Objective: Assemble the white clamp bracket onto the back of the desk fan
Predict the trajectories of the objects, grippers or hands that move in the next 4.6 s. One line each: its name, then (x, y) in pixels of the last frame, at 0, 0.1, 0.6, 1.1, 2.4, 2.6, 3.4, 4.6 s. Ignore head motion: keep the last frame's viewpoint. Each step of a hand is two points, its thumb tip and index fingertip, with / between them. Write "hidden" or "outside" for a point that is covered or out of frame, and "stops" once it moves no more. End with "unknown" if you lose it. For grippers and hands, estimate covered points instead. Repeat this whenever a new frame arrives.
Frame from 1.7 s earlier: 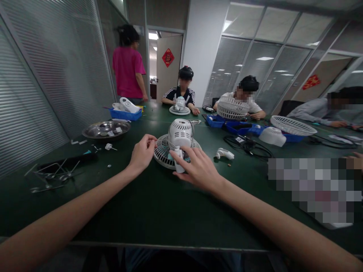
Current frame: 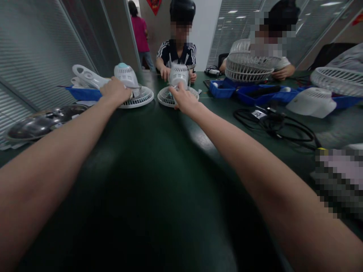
white desk fan head with bracket: (178, 88) (178, 87) (175, 82) (168, 71) stops
white desk fan head with teal blades: (129, 88) (131, 89) (139, 104) (148, 168) (153, 164) (156, 164) (157, 169) (157, 176)
round teal knob: (123, 66) (123, 66) (139, 73) (149, 112) (158, 106) (160, 100) (132, 144) (132, 144)
white clamp bracket: (237, 148) (237, 148) (237, 148) (237, 148) (237, 148) (237, 148) hidden (236, 141)
left hand: (131, 90)/(116, 83) (130, 93)/(119, 88) (133, 108)/(125, 105) (106, 139)/(113, 130) (135, 93)/(153, 101) (129, 82)/(157, 95) (147, 99)/(155, 108) (157, 178)/(144, 135)
right hand: (177, 107)/(170, 91) (176, 103)/(169, 89) (183, 99)/(177, 76) (115, 98)/(152, 107) (121, 96)/(163, 116) (110, 81)/(160, 115) (195, 141)/(197, 138) (239, 137)/(234, 129)

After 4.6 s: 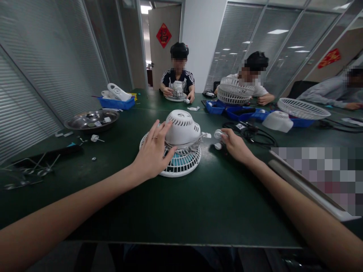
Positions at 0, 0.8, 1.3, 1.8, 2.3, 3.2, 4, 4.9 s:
white desk fan head with teal blades: (175, 145) (175, 145) (176, 145) (172, 143) (171, 143) (167, 140) (167, 141) (165, 143)
white clamp bracket: (219, 138) (214, 137) (211, 142) (210, 144) (210, 143) (205, 139) (205, 143) (187, 160)
left hand: (174, 148)/(171, 123) (171, 148)/(169, 123) (170, 148)/(171, 124) (204, 148)/(210, 136) (202, 142)/(207, 136) (196, 139)/(201, 132) (196, 146)/(202, 137) (188, 169)/(174, 162)
right hand: (221, 135)/(220, 132) (216, 141)/(214, 133) (210, 151)/(212, 138) (205, 148)/(205, 139) (228, 132)/(231, 137) (221, 136)/(223, 130) (196, 157)/(200, 133) (188, 165)/(191, 153)

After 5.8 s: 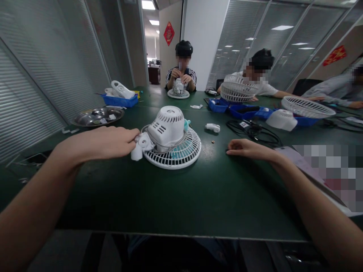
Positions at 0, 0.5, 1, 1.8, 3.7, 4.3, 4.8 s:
white desk fan head with teal blades: (172, 139) (169, 139) (170, 139) (194, 150) stops
white clamp bracket: (141, 147) (137, 139) (138, 134) (159, 147) (158, 142) stops
left hand: (139, 144)/(139, 143) (142, 146)/(139, 137) (142, 142)/(146, 131) (169, 157)/(167, 146) (162, 143)/(165, 139) stops
right hand: (226, 154)/(230, 153) (225, 155)/(229, 154) (225, 152)/(229, 153) (168, 146)/(166, 145) unknown

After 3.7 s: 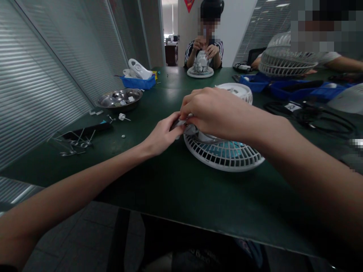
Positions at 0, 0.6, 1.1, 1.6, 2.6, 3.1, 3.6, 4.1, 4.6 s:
white desk fan head with teal blades: (225, 134) (224, 134) (226, 135) (226, 133) (188, 117) (185, 115) (185, 115) (184, 116) (188, 116)
white clamp bracket: (181, 125) (180, 127) (181, 125) (182, 125) (155, 106) (152, 106) (152, 108) (152, 107) (156, 109)
white clamp bracket: hidden hidden hidden hidden (248, 109) (250, 113) (247, 118) (246, 116) (245, 113)
left hand: (187, 126)/(190, 121) (185, 128)/(189, 121) (186, 128)/(190, 122) (185, 126)/(186, 124) (154, 103)/(159, 102) (151, 103)/(156, 102) stops

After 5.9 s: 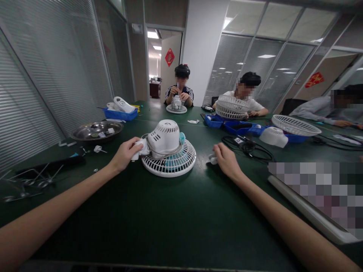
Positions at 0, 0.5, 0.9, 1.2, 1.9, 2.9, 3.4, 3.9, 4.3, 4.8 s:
white clamp bracket: (140, 149) (150, 163) (149, 162) (149, 161) (140, 149) stops
white clamp bracket: (213, 158) (217, 159) (226, 164) stops
teal-headed bolt: hidden hidden (213, 150) (217, 153) (214, 157) (213, 159) hidden hidden hidden hidden
left hand: (145, 144)/(146, 146) (154, 154)/(152, 161) (153, 153)/(150, 154) (153, 153)/(149, 155) (143, 142)/(141, 151) (143, 141)/(142, 150) (144, 141)/(142, 150) (144, 141)/(142, 150) (144, 141)/(142, 151) (144, 143)/(145, 147)
right hand: (215, 147)/(214, 153) (223, 148)/(218, 150) (213, 152)/(211, 147) (216, 154)/(212, 152) (214, 157)/(216, 153) (217, 159)/(217, 159) (213, 161)/(210, 157) (212, 161)/(210, 160) (208, 162)/(205, 162) (207, 163)/(203, 163)

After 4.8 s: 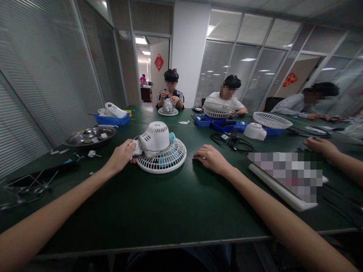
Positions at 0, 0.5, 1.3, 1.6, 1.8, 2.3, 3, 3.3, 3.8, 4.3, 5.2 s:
white clamp bracket: (136, 150) (141, 151) (151, 161) (154, 164) (153, 164) (152, 164) (155, 159) (153, 160) (148, 160) (141, 150) (145, 165)
left hand: (138, 144)/(138, 148) (145, 152)/(142, 142) (146, 150)/(147, 171) (150, 156)/(153, 166) (148, 156)/(152, 166) (150, 150)/(152, 158) (157, 163)/(152, 172) (154, 160)/(147, 162) (152, 159)/(144, 156) (142, 150)/(141, 147) (152, 165)/(144, 163)
right hand: (196, 159)/(193, 159) (197, 158)/(193, 156) (196, 152)/(192, 149) (167, 174)/(161, 154) (160, 176)/(155, 156) (161, 174)/(156, 157) (164, 170)/(162, 157) (162, 171)/(163, 168) (164, 175)/(161, 170) (164, 178)/(165, 180) (170, 167)/(169, 166)

